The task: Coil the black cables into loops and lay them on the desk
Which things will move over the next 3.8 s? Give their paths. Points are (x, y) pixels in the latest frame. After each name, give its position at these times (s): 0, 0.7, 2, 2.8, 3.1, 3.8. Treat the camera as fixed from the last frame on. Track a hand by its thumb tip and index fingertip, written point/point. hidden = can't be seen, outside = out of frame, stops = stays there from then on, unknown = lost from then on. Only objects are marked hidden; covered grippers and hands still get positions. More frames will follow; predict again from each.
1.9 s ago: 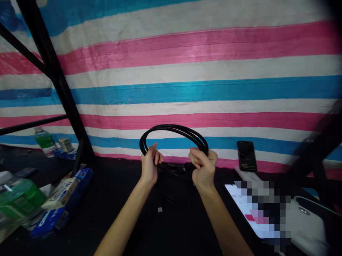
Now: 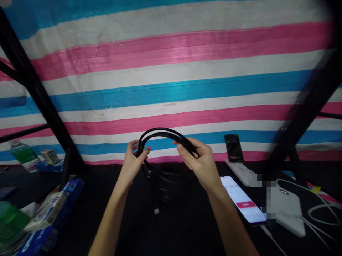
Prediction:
black cable: (167, 151) (160, 163) (166, 168) (155, 145) (167, 143) (178, 148)
left hand: (149, 146)/(141, 142) (152, 154)/(145, 141) (166, 165)/(155, 140) (140, 146)/(129, 163) (152, 147)/(144, 167) (150, 150)/(147, 160)
right hand: (176, 145)/(171, 144) (166, 153)/(161, 154) (165, 165)/(156, 156) (170, 141)/(178, 160) (188, 131)/(195, 148) (195, 130)/(190, 141)

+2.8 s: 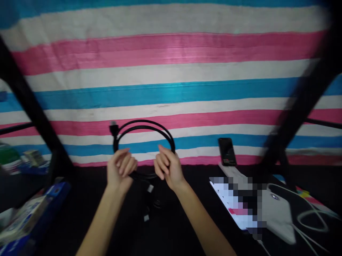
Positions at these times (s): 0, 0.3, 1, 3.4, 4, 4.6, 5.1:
black cable: (144, 147) (157, 145) (168, 151) (152, 164) (155, 167) (166, 175) (144, 156)
left hand: (128, 149)/(116, 167) (141, 150)/(130, 172) (140, 153)/(136, 163) (133, 159)/(133, 160) (150, 165)/(146, 164) (150, 174)/(147, 184) (107, 143)/(110, 148)
right hand: (159, 144)/(167, 164) (178, 134)/(185, 151) (185, 133)/(180, 145) (162, 152)/(155, 155) (163, 158)/(160, 161) (176, 158)/(177, 170) (187, 137)/(185, 143)

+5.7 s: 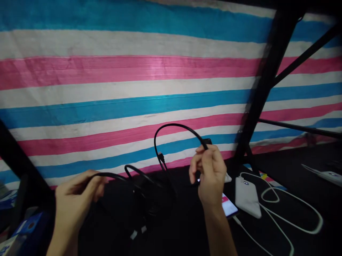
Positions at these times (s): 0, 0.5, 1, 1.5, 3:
black cable: (152, 173) (135, 176) (149, 171) (151, 173) (160, 183)
left hand: (102, 173)/(104, 182) (135, 173)/(130, 173) unknown
right hand: (205, 148)/(196, 153) (157, 163)/(151, 167) (158, 160)/(160, 165) (162, 156)/(166, 164) (167, 181)/(181, 183)

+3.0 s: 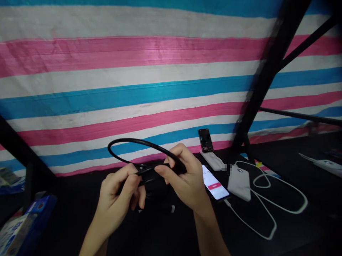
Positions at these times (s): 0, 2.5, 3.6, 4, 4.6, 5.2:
black cable: (147, 167) (136, 157) (141, 163) (133, 171) (136, 167) (138, 165)
left hand: (134, 171)/(137, 189) (96, 151)/(99, 163) (129, 153)/(125, 159) (121, 158)/(119, 153) (119, 160)/(118, 167) (123, 164)/(121, 157)
right hand: (152, 165)/(167, 167) (170, 137)/(163, 139) (143, 162)/(142, 153) (137, 173)/(132, 166) (154, 159)/(147, 155) (153, 149)/(148, 148)

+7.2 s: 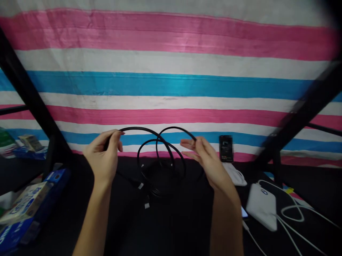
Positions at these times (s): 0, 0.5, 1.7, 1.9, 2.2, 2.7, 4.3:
black cable: (158, 153) (165, 152) (171, 138) (185, 135) (171, 138) (166, 152) (160, 177)
left hand: (118, 131)/(122, 133) (148, 143)/(147, 136) (154, 139)/(152, 149) (163, 144)/(153, 139) (160, 143)/(166, 149) (157, 144)/(145, 153) unknown
right hand: (199, 137)/(191, 143) (177, 150)/(180, 151) (197, 140)/(195, 151) (209, 145)/(210, 157) (197, 146)/(201, 161) (178, 147)/(177, 145) (173, 179)/(177, 185)

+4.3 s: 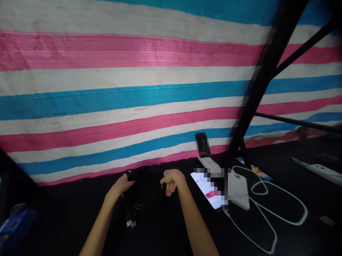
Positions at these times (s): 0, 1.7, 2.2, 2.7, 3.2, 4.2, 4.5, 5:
right hand: (158, 186)/(163, 191) (167, 171)/(168, 171) (194, 147)/(197, 142) (194, 148)/(197, 145) (194, 148)/(194, 146) (191, 144)/(190, 141) (173, 143)/(170, 145) (162, 180)/(160, 170)

